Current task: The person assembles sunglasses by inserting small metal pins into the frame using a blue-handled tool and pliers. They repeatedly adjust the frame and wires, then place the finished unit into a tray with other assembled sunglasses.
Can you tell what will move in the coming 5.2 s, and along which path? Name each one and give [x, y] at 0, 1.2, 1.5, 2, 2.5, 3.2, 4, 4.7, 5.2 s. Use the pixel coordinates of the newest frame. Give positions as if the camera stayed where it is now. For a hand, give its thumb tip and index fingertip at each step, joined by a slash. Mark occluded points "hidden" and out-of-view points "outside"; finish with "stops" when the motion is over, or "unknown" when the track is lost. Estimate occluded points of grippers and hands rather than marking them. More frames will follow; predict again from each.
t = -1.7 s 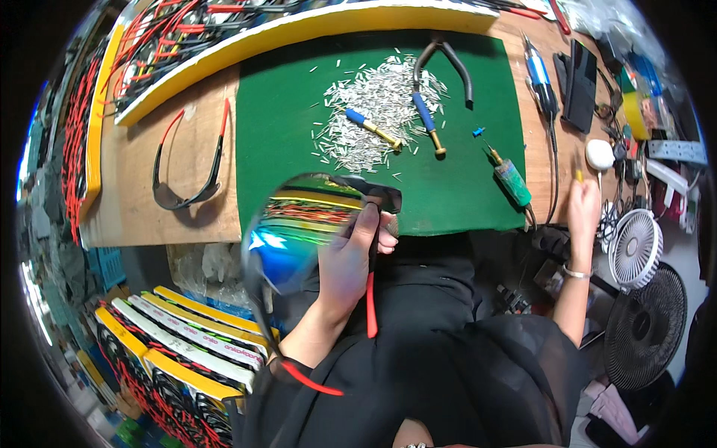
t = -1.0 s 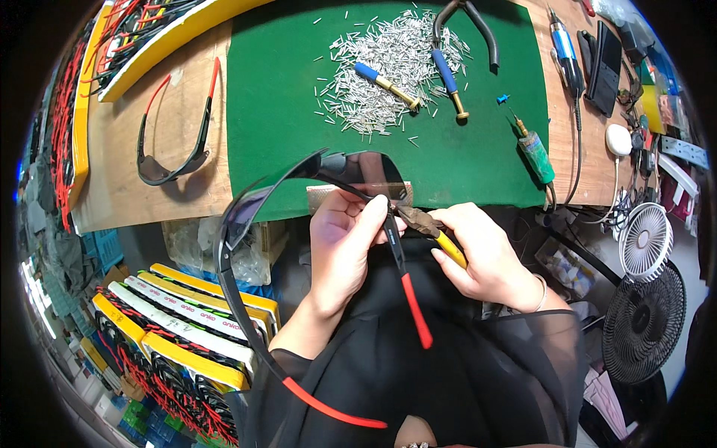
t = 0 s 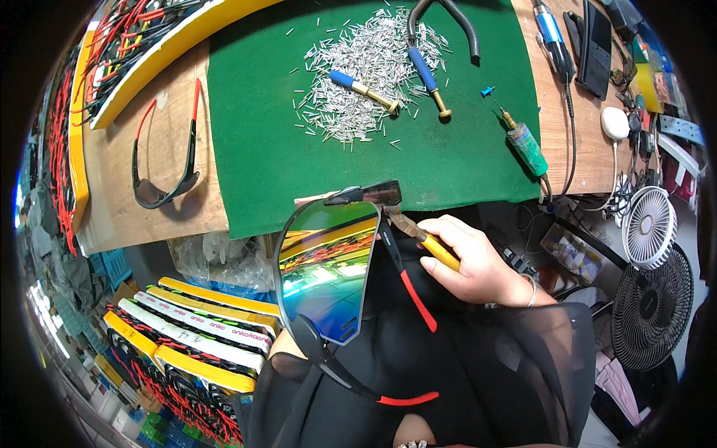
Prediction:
black mirrored sunglasses with red temple tips: [327, 230] [309, 171] [314, 162] [310, 175] [311, 173] [314, 177] [306, 174] [336, 152] [314, 174]
left hand: [367, 209]/[364, 194] [364, 210]/[370, 208] [364, 206]/[365, 204] [366, 202]/[367, 201] [362, 206]/[367, 205] [364, 213]/[371, 205] [372, 209]/[373, 201] [367, 202]/[378, 204] [365, 208]/[364, 200]
right hand: [423, 261]/[420, 229] [426, 252]/[420, 224] [427, 254]/[420, 224] [428, 249]/[419, 220] [428, 259]/[418, 230] [430, 257]/[421, 228] [437, 250]/[428, 224] [431, 254]/[422, 228] [429, 252]/[419, 223]

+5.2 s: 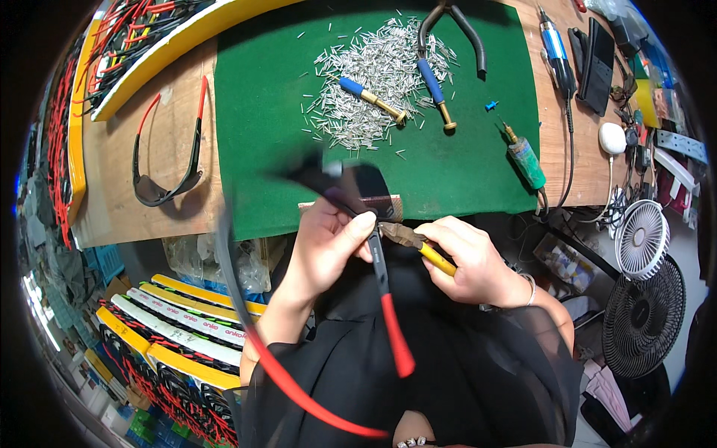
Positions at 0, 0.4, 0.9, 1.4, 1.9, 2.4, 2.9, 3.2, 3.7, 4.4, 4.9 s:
black mirrored sunglasses with red temple tips: [320, 179] [314, 246] [328, 158] [317, 170] [322, 196] [320, 241] [313, 173] [315, 190] [313, 209] [321, 250] [320, 248]
left hand: [369, 215]/[368, 207] [374, 215]/[369, 206] [368, 209]/[372, 206] [368, 215]/[375, 209] [373, 220]/[370, 212] [372, 213]/[367, 202] [368, 223]/[373, 226] [366, 217]/[366, 219] [368, 212]/[374, 212] [365, 216]/[362, 206] [368, 217]/[365, 207]

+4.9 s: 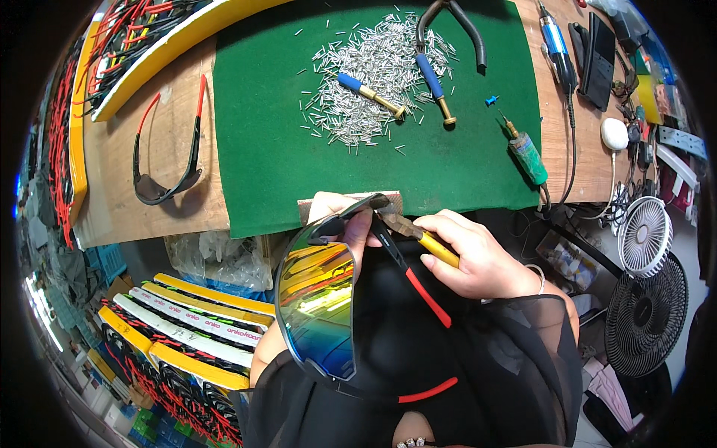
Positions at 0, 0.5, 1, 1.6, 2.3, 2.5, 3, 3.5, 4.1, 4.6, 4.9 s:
black mirrored sunglasses with red temple tips: [318, 246] [323, 252] [331, 158] [348, 256] [313, 213] [326, 230] [308, 180] [315, 170] [329, 228] [324, 162] [316, 186]
yellow-handled pliers: [422, 237] [420, 238] [420, 249] [426, 238] [431, 242] [430, 241] [429, 243] stops
left hand: [367, 214]/[363, 204] [368, 218]/[362, 208] [358, 211]/[366, 220] [374, 216]/[364, 207] [368, 213]/[366, 206] [363, 214]/[362, 204] [366, 209]/[370, 214] [363, 215]/[369, 226] [357, 217]/[361, 208] [368, 213]/[377, 219] [369, 213]/[378, 223]
right hand: [427, 259]/[420, 228] [425, 259]/[418, 228] [429, 263]/[418, 235] [433, 261]/[421, 229] [438, 262]/[426, 232] [436, 263]/[423, 235] [440, 259]/[426, 229] [441, 265]/[427, 237] [439, 270]/[426, 246] [450, 258]/[435, 231] [443, 273]/[429, 247]

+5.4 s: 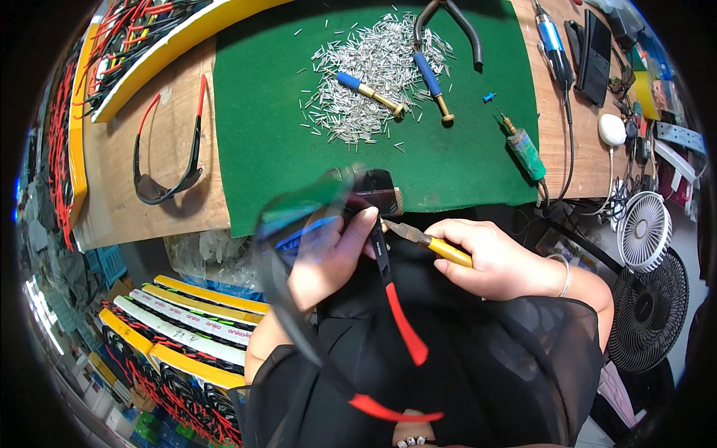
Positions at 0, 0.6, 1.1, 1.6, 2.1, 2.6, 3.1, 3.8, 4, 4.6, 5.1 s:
black mirrored sunglasses with red temple tips: [319, 204] [318, 200] [323, 153] [327, 193] [336, 221] [314, 167] [312, 195] [315, 211] [314, 211] [314, 188] [316, 163]
left hand: [370, 212]/[371, 208] [370, 213]/[371, 206] [370, 212]/[373, 213] [366, 215]/[372, 208] [355, 214]/[356, 208] [366, 212]/[368, 207] [360, 212]/[363, 204] [358, 210]/[359, 206] [358, 212]/[358, 207] [362, 213]/[366, 210] [366, 215]/[368, 228]
right hand: [440, 269]/[431, 244] [442, 271]/[430, 245] [448, 263]/[433, 235] [439, 273]/[426, 260] [438, 271]/[425, 256] [439, 267]/[424, 240] [434, 269]/[422, 251] [428, 268]/[417, 249] [430, 270]/[419, 250] [438, 268]/[422, 238] [440, 261]/[426, 234]

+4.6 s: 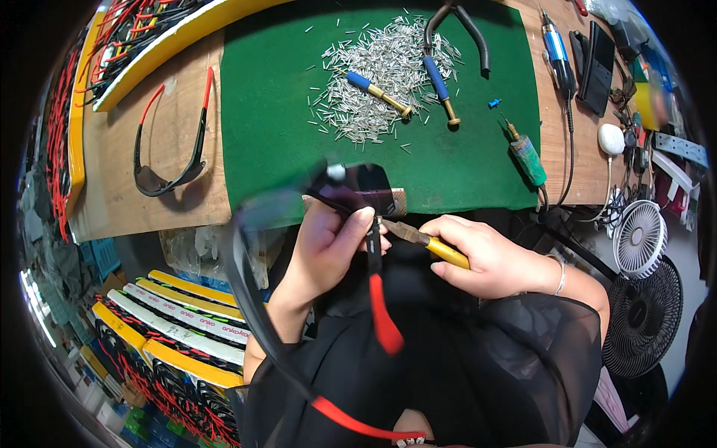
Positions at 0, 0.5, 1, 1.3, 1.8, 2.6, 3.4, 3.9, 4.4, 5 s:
black mirrored sunglasses with red temple tips: [320, 185] [323, 160] [321, 195] [321, 163] [323, 199] [318, 212] [325, 227] [360, 240] [334, 192] [333, 207]
left hand: [367, 211]/[370, 209] [371, 213]/[372, 226] [373, 211]/[374, 204] [372, 212]/[379, 216] [370, 214]/[373, 206] [371, 215]/[374, 207] [369, 218]/[373, 206] [384, 231]/[381, 204] [370, 216]/[375, 215] [370, 221]/[377, 208]

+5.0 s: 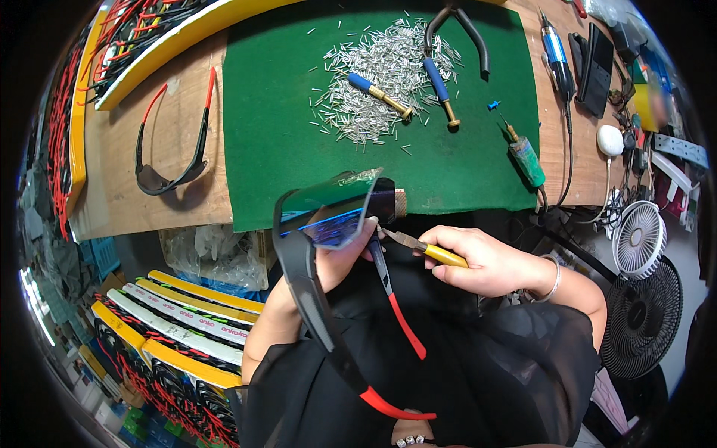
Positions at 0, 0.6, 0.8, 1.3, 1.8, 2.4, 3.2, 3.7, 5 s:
black mirrored sunglasses with red temple tips: [334, 207] [341, 165] [322, 188] [328, 175] [323, 173] [326, 163] [333, 153] [331, 193] [328, 150]
left hand: [370, 221]/[377, 209] [377, 217]/[377, 224] [373, 215]/[381, 215] [369, 219]/[374, 211] [368, 212]/[367, 204] [375, 211]/[373, 204] [374, 210]/[376, 209] [372, 215]/[366, 205] [372, 207]/[377, 212]
right hand: [438, 274]/[424, 253] [445, 256]/[432, 230] [439, 267]/[426, 238] [439, 266]/[425, 239] [435, 268]/[419, 239] [440, 255]/[428, 226] [444, 245]/[431, 216] [434, 268]/[421, 242] [442, 248]/[431, 219]

